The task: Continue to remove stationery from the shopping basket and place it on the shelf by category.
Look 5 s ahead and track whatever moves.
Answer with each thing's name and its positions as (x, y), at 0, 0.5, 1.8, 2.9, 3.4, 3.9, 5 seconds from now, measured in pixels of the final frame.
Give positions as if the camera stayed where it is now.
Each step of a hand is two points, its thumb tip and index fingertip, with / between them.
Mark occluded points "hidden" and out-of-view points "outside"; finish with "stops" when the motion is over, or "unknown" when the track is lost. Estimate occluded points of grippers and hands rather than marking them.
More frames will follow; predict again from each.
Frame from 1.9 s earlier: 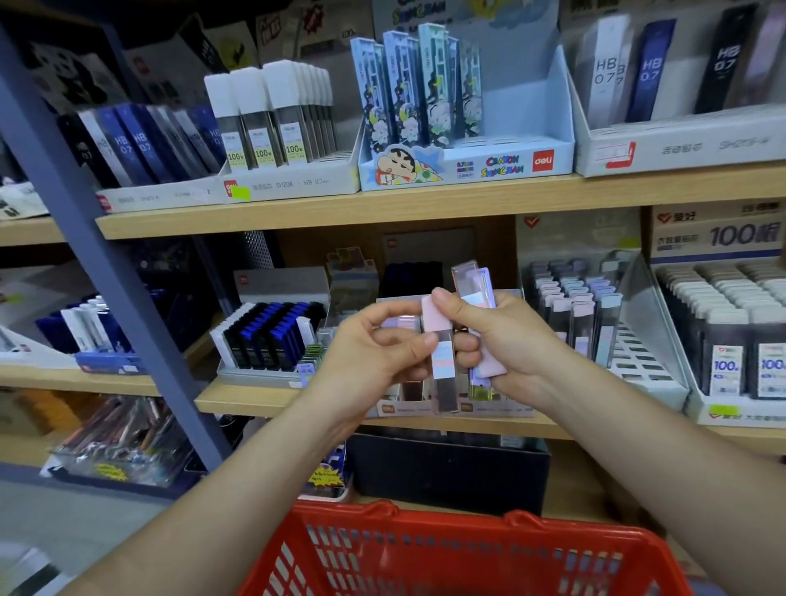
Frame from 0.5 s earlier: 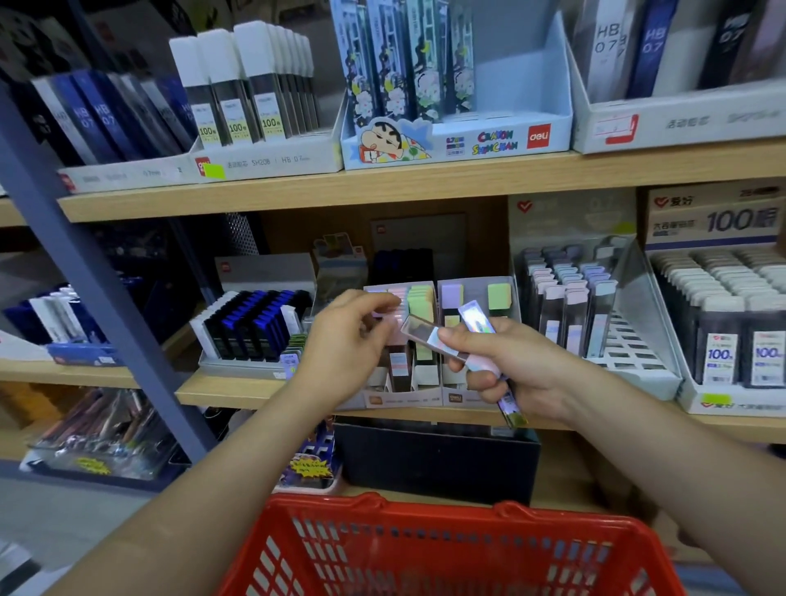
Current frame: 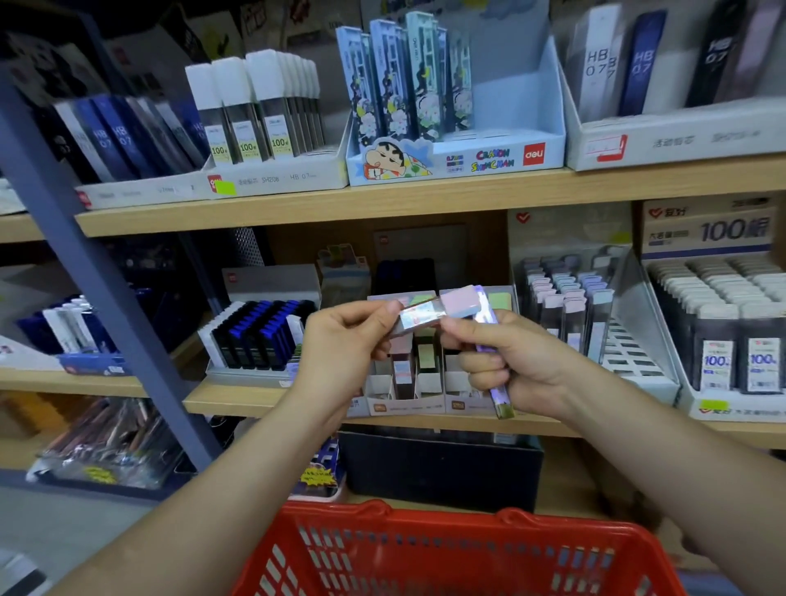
pink-capped lead case: (436, 310) (418, 349) (401, 360) (394, 339) stops
shiny purple-label lead case: (486, 320) (467, 319) (449, 341) (279, 342) (290, 340) (325, 362) hidden
shiny purple-label lead case: (496, 379) (492, 383) (492, 383) (418, 382) (413, 378) (383, 369) (367, 386)
left hand: (394, 305)/(404, 301) (415, 321)/(415, 282) (394, 349)/(400, 324) (276, 331)/(273, 316) (278, 321)/(292, 312) (324, 337)/(330, 320) (354, 369)/(365, 340)
right hand: (446, 318)/(433, 324) (421, 332)/(433, 343) (442, 342)/(438, 345) (388, 370)/(375, 318) (387, 384)/(362, 373) (374, 375)/(369, 356) (355, 354)/(360, 356)

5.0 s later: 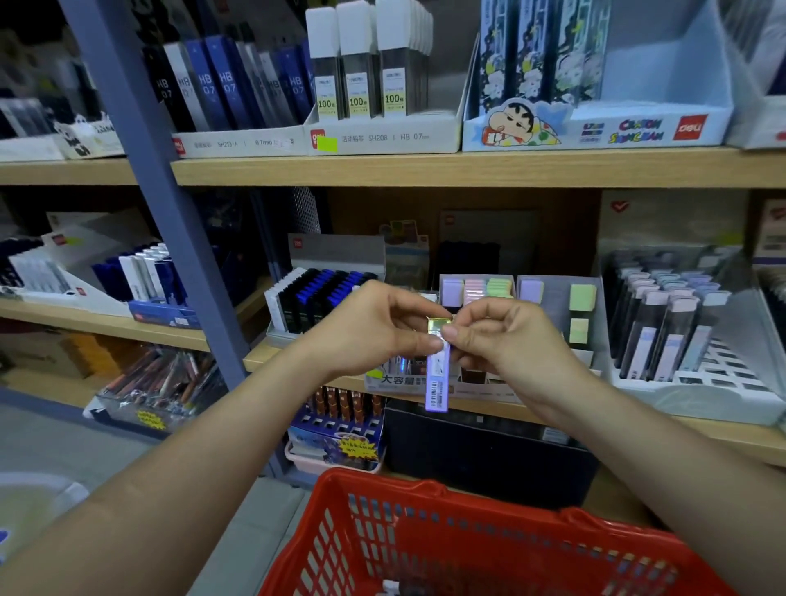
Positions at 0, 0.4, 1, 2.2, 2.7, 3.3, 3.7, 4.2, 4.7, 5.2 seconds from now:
shiny purple-label lead case: (437, 365) (396, 341) (397, 346) stops
green-capped lead case: hidden hidden hidden hidden hidden outside outside outside (437, 558) (462, 442)
purple-capped lead case: hidden hidden hidden hidden hidden hidden hidden hidden (461, 525) (486, 363)
green-capped lead case: hidden hidden hidden hidden hidden hidden hidden hidden (486, 557) (497, 361)
purple-capped lead case: hidden hidden hidden hidden hidden hidden hidden hidden (480, 520) (506, 354)
left hand: (441, 344)/(455, 316) (394, 310)/(399, 295) (401, 323)/(401, 302) outside outside outside outside outside (391, 533)/(397, 519) (474, 473)/(462, 408)
right hand: (442, 330)/(448, 332) (468, 329)/(454, 331) (480, 385)/(467, 390) outside outside outside outside outside (458, 550)/(437, 557) (441, 408)/(467, 397)

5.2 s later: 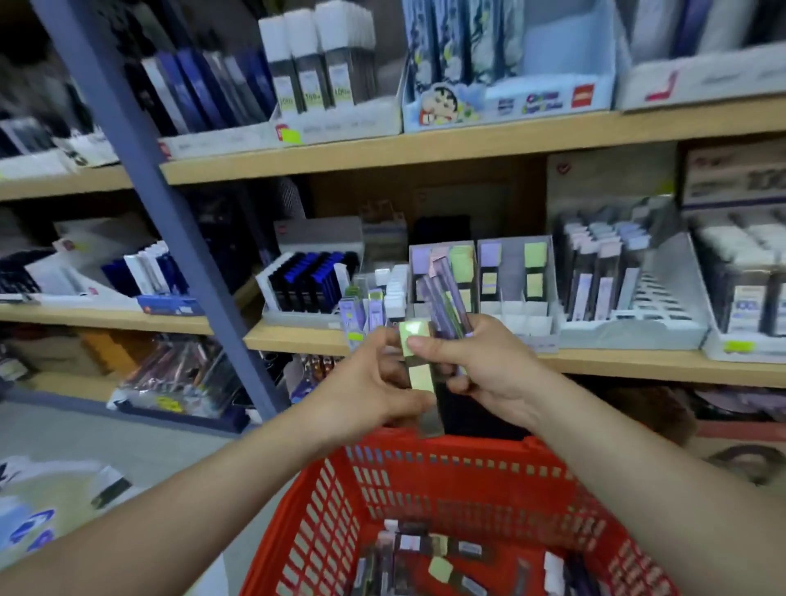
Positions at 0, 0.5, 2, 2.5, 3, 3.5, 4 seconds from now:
green-capped lead case: (421, 372) (441, 277) (465, 267) hidden hidden hidden (474, 286)
purple-capped lead case: (438, 307) (525, 294) (512, 282) (516, 281) (483, 243) (493, 272) (491, 258)
green-capped lead case: (447, 305) (547, 306) (534, 278) (537, 274) (532, 246) (522, 252) (569, 282)
purple-capped lead case: (454, 299) (539, 285) (537, 255) (534, 249) (536, 230) (531, 240) (576, 255)
left hand: (431, 395)/(421, 346) (429, 261)/(435, 233) (465, 246)/(468, 244) (493, 271)/(510, 245) (491, 267)/(486, 218) (493, 242)/(492, 224) (487, 233)/(494, 224)
right hand: (403, 347)/(425, 337) (515, 307)/(504, 314) (511, 270)/(500, 279) (510, 263)/(495, 276) (504, 254)/(495, 257) (497, 274)/(501, 274) (558, 271)/(551, 275)

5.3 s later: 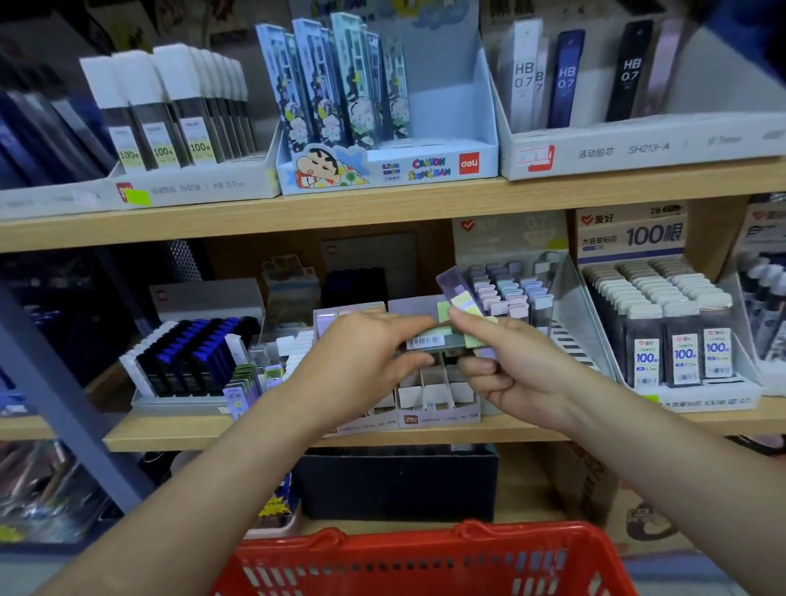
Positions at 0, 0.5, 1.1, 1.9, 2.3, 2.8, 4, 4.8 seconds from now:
green-capped lead case: (445, 337) (426, 325) (421, 306) (456, 330) (454, 327) (454, 356) (445, 330) (451, 326)
purple-capped lead case: (468, 312) (462, 302) (495, 349) (505, 360) (502, 358) (477, 371) (469, 356) (397, 320)
left hand: (433, 354)/(444, 322) (411, 333)/(423, 334) (417, 293)/(420, 276) (454, 303)/(453, 294) (447, 293)/(452, 286) (420, 359)/(424, 344) (441, 308)/(448, 300) (397, 291)/(399, 274)
right hand: (443, 312)/(438, 324) (429, 331)/(430, 328) (505, 357)/(512, 370) (506, 343)/(514, 353) (497, 336)/(486, 342) (476, 355)/(459, 347) (465, 332)/(473, 352) (438, 360)/(423, 358)

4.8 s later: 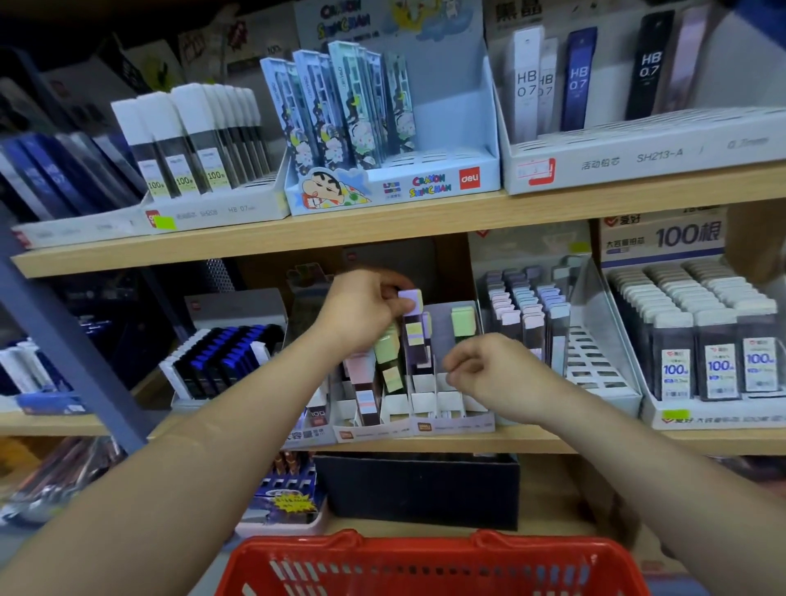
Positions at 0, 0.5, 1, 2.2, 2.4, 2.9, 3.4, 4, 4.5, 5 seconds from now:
purple-capped lead case: (414, 327) (420, 351) (424, 342) stops
green-capped lead case: hidden hidden hidden hidden hidden outside outside (331, 589) outside (326, 514)
purple-capped lead case: hidden hidden hidden hidden hidden hidden outside (367, 576) (375, 567) (403, 556)
left hand: (410, 301)/(412, 284) (418, 317)/(421, 304) (387, 370)/(392, 379) outside outside outside outside outside (312, 550)/(342, 498) (301, 458)/(308, 461)
right hand: (451, 370)/(436, 368) (446, 426)/(439, 423) (419, 416)/(417, 429) outside outside outside (352, 595)/outside (340, 575)/outside (329, 570)/(320, 571) (361, 521)/(351, 513)

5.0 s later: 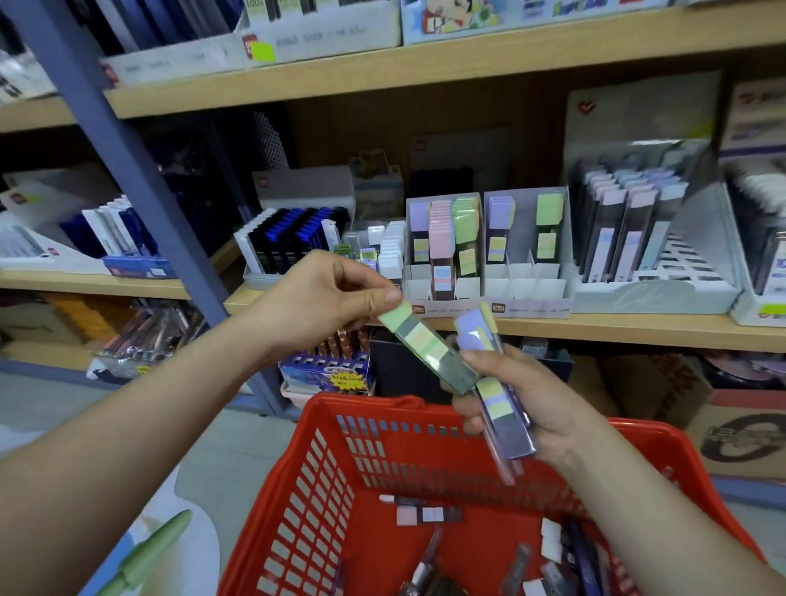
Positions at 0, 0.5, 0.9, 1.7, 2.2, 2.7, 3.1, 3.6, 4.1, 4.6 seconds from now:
green-capped lead case: (427, 345) (450, 231) (475, 224) (483, 228) (489, 231) stops
purple-capped lead case: (494, 391) (566, 270) (619, 264) (625, 241) (590, 245) (510, 154) (529, 197) (522, 213) (543, 198) (543, 198)
purple-capped lead case: hidden hidden hidden hidden hidden (595, 273) (606, 268) (594, 277) (590, 268) (536, 204)
green-capped lead case: hidden hidden hidden hidden hidden (594, 237) (609, 229) (597, 237) (587, 232) (593, 257)
pink-capped lead case: (500, 450) (567, 348) (599, 346) (589, 345) (560, 352) (604, 336) (604, 329) (587, 320) (595, 324) (590, 310)
left hand: (401, 298)/(403, 305) (417, 200)/(422, 182) (470, 189)/(473, 173) (535, 209)/(538, 216) (543, 263)/(520, 224) (464, 167)/(469, 135) (501, 192)/(510, 173) (501, 192)/(509, 184) (557, 186)/(550, 214) (488, 175)/(498, 157)
right hand: (454, 359)/(443, 355) (497, 278)/(504, 270) (542, 278)/(542, 272) (544, 217)/(521, 257) (538, 203)/(503, 263) (549, 261)/(553, 268) (574, 274)/(549, 259) (559, 280)/(516, 264) (537, 251)/(530, 258) (553, 197)/(535, 244)

